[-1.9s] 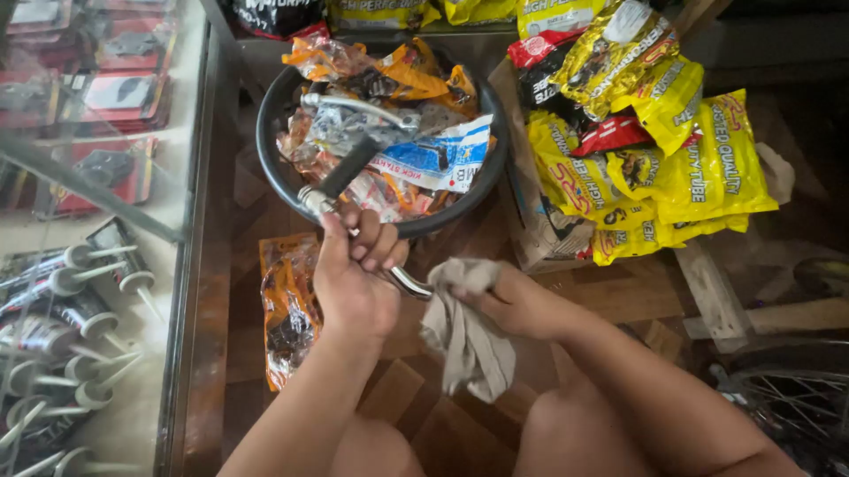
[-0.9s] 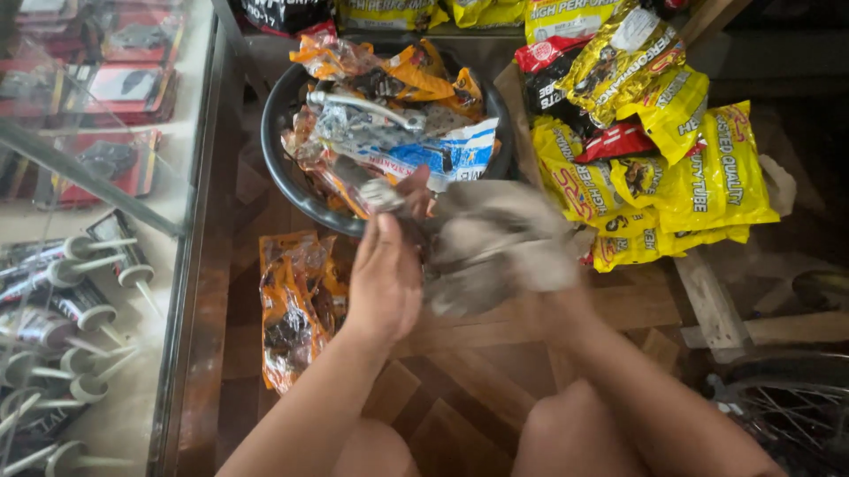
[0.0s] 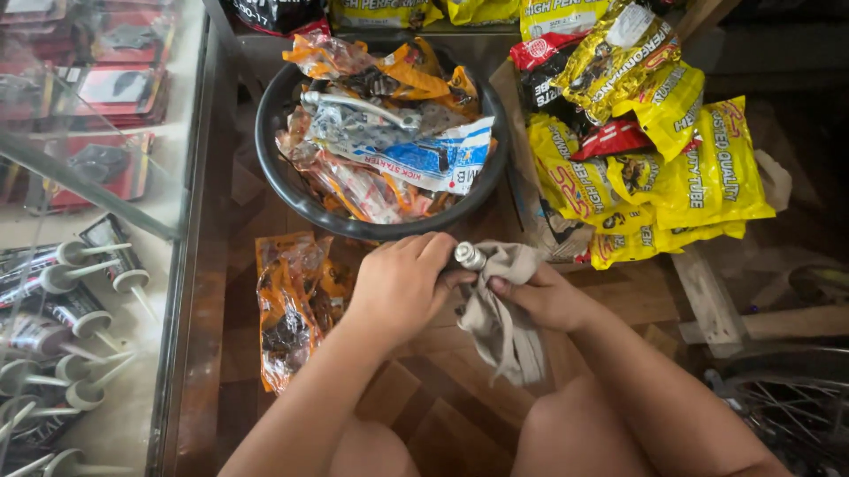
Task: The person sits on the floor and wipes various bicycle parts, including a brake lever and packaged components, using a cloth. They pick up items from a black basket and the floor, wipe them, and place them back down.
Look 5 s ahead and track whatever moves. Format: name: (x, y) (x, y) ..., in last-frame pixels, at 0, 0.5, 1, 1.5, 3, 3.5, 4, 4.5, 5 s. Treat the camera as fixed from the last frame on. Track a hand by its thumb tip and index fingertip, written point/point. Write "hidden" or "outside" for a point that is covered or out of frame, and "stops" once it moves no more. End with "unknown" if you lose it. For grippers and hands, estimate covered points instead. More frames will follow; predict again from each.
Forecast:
beige cloth: (503, 311) (517, 309) (527, 280) (520, 267) (524, 265) (522, 270) (585, 233) (602, 239) (592, 242)
curved chrome kick-start lever with black grip: (466, 257) (436, 220) (436, 215) (430, 199) (260, 268) (310, 301) stops
matte silver kick-start lever with black grip: (361, 105) (361, 105) (361, 105) (361, 105) (361, 105) (361, 105) (361, 105) (361, 105) (387, 86)
left hand: (470, 278)/(449, 250) (407, 218)/(398, 221) (359, 206)/(379, 226) (333, 194)/(358, 215) (288, 296)/(287, 288) (315, 353)/(308, 341) (398, 268)/(392, 266) (378, 129)/(384, 105) (361, 102)/(357, 93)
right hand: (494, 293)/(478, 273) (512, 285)/(492, 270) (527, 291)/(517, 238) (527, 236)/(519, 223) (516, 228)/(520, 235) (516, 240)/(518, 245) (568, 162)/(533, 167) (593, 202)/(561, 198) (614, 250)/(597, 238)

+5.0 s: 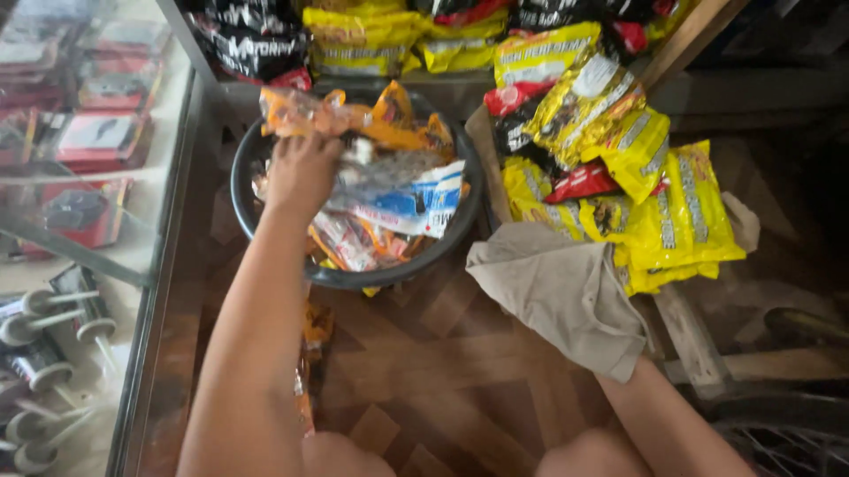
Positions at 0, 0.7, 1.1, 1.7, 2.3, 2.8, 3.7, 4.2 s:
beige cloth: (562, 291) (516, 329) (543, 349) (519, 304) (448, 350) (478, 324) (473, 304) (502, 309)
matte silver kick-start lever with black grip: (352, 152) (392, 264) (452, 328) (355, 301) (476, 297) (467, 336) (446, 353) (472, 362)
left hand: (337, 159)/(333, 151) (352, 199)/(389, 215) (443, 301)/(425, 261) (366, 324)/(388, 300) (446, 366)/(467, 361) (452, 400)/(468, 361) (464, 396)/(445, 348) (451, 378)/(447, 383)
right hand: (583, 301)/(568, 288) (480, 342)/(479, 314) (555, 296)/(543, 293) (573, 285)/(554, 271) (455, 341)/(456, 313) (525, 294)/(511, 274) (486, 281)/(489, 278) (522, 265)/(515, 267)

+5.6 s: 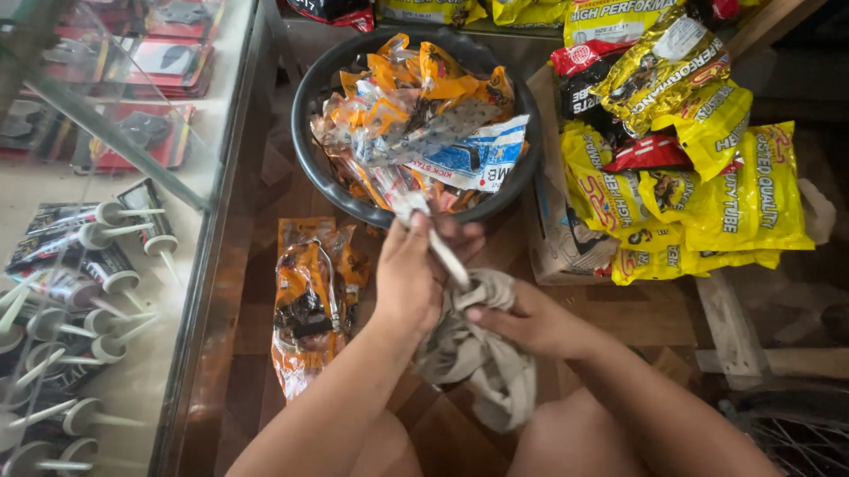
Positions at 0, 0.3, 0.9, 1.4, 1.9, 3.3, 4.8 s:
beige cloth: (480, 351) (508, 304) (490, 313) (480, 328) (507, 282) (524, 269) (629, 249)
matte silver kick-start lever with black grip: (446, 256) (432, 264) (417, 236) (408, 247) (396, 260) (314, 238) hidden
left hand: (413, 212)/(426, 213) (368, 217)/(380, 214) (382, 204)/(397, 203) (352, 205)/(373, 226) (326, 206)/(341, 220) (320, 214)/(310, 202) (429, 255)/(414, 256)
right hand: (471, 323)/(456, 304) (494, 279)/(478, 261) (488, 285)/(482, 273) (478, 363)/(464, 317) (501, 295)/(497, 264) (517, 270)/(525, 247) (623, 239)/(573, 203)

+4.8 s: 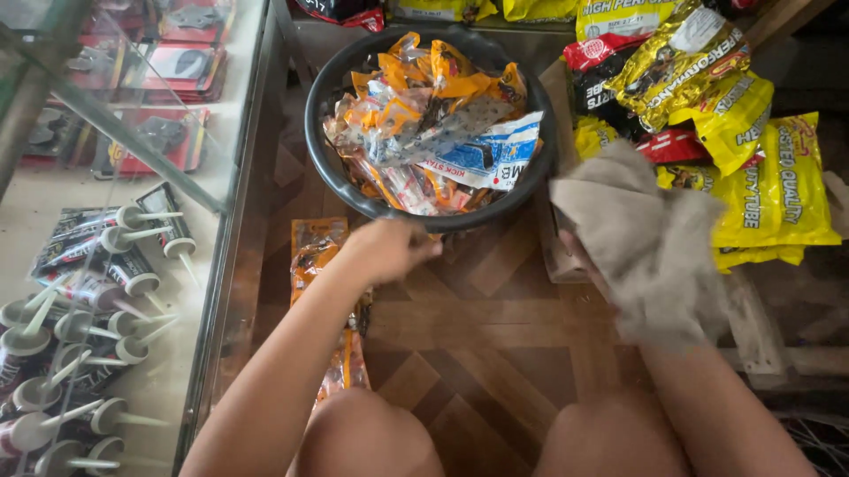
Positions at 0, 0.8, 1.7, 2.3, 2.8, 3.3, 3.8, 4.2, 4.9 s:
beige cloth: (637, 245) (616, 250) (604, 246) (576, 234) (508, 267) (583, 275) (553, 254) (550, 255) (578, 207)
part in orange and clear plastic packet: (405, 183) (406, 166) (413, 167) (497, 217) (489, 283) (518, 291) (507, 295) (500, 293) (490, 283)
left hand: (436, 253)/(421, 254) (405, 151)/(392, 126) (454, 171)/(439, 173) (516, 294)/(509, 251) (493, 328)/(492, 281) (489, 287)/(512, 302) (515, 328)/(514, 336) (504, 318)/(505, 330) (490, 311)/(492, 316)
right hand: (631, 235)/(580, 200) (651, 261)/(620, 232) (552, 237)/(556, 210) (483, 218)/(515, 188) (513, 199)/(528, 194) (525, 186)/(553, 188) (534, 196)/(549, 189) (540, 190)/(550, 192) (638, 146)/(607, 165)

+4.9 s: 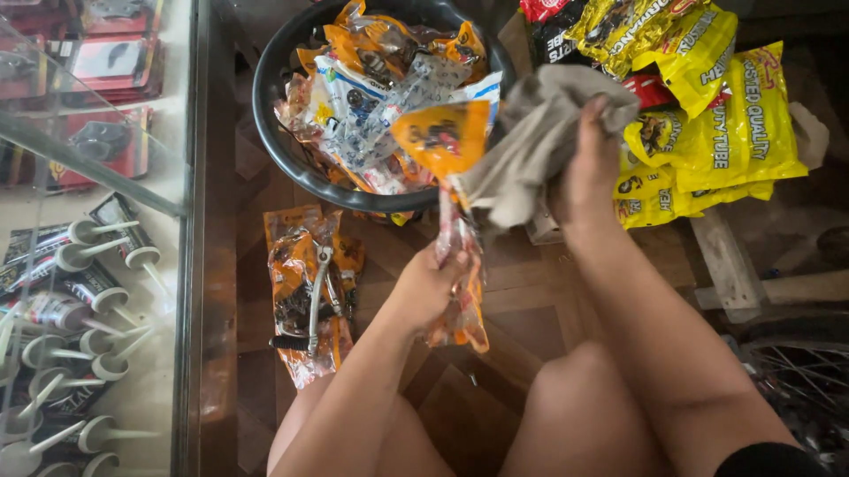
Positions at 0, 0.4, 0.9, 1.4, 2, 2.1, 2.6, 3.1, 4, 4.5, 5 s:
beige cloth: (544, 139) (489, 152) (550, 140) (545, 142) (579, 143) (579, 150) (418, 209) (451, 243) (536, 329) (535, 349) (527, 344)
part in orange and clear plastic packet: (454, 219) (471, 245) (472, 223) (461, 207) (442, 183) (404, 185) (317, 154) (370, 188) (337, 174) (345, 184) (339, 184)
left hand: (469, 257)/(472, 263) (480, 278)/(473, 278) (459, 238)/(469, 249) (454, 222)/(442, 203) (424, 207)/(426, 191) (395, 203)/(394, 181) (315, 200)/(336, 202) (338, 204)/(369, 185) (311, 193)/(312, 172) (324, 197)/(317, 168) (318, 195)/(307, 169)
right hand: (592, 62)/(570, 93) (445, 192)/(480, 117) (513, 143)/(538, 112) (500, 154)/(529, 111) (616, 92)/(618, 87) (624, 122)/(615, 104) (419, 275)/(370, 244) (444, 266)/(424, 222) (516, 374)/(487, 371) (506, 372)/(481, 367) (505, 362)/(485, 349)

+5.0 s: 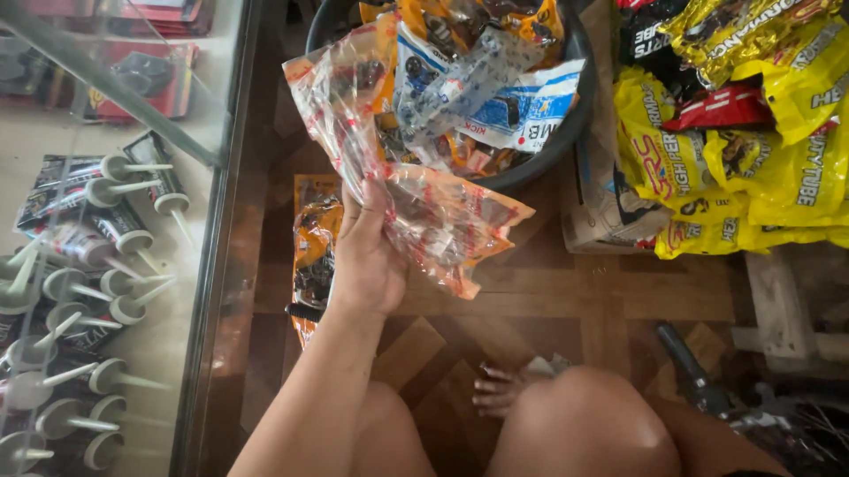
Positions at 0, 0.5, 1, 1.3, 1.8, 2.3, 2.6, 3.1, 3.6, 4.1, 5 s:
beige cloth: (545, 367) (547, 342) (551, 286) (521, 263) (615, 223) (567, 242) (599, 230) (568, 247) (561, 288) (581, 158) (618, 166)
part in orange and clear plastic packet: (391, 175) (401, 185) (431, 194) (445, 181) (443, 187) (430, 177) (437, 182) (417, 173) (410, 167) (485, 192) (527, 211)
small metal bolt: (483, 367) (513, 347) (496, 227) hidden hidden hidden hidden hidden hidden hidden hidden
left hand: (369, 185)/(359, 152) (380, 191)/(388, 159) (429, 207)/(408, 172) (472, 209)/(446, 175) (466, 202)/(429, 169) (452, 203)/(401, 151) (453, 208)/(405, 159) (438, 203)/(374, 163) (401, 193)/(354, 158) (515, 261)/(488, 202) (527, 271)/(514, 223)
right hand: (518, 380)/(499, 363) (529, 360)/(523, 349) (495, 244)/(506, 216) (499, 254)/(482, 224) (778, 138)/(623, 154) (514, 243)/(527, 194) (533, 222)/(565, 206) (545, 234)/(556, 180) (558, 210)/(568, 214) (574, 196)/(613, 160) (581, 162)/(621, 142)

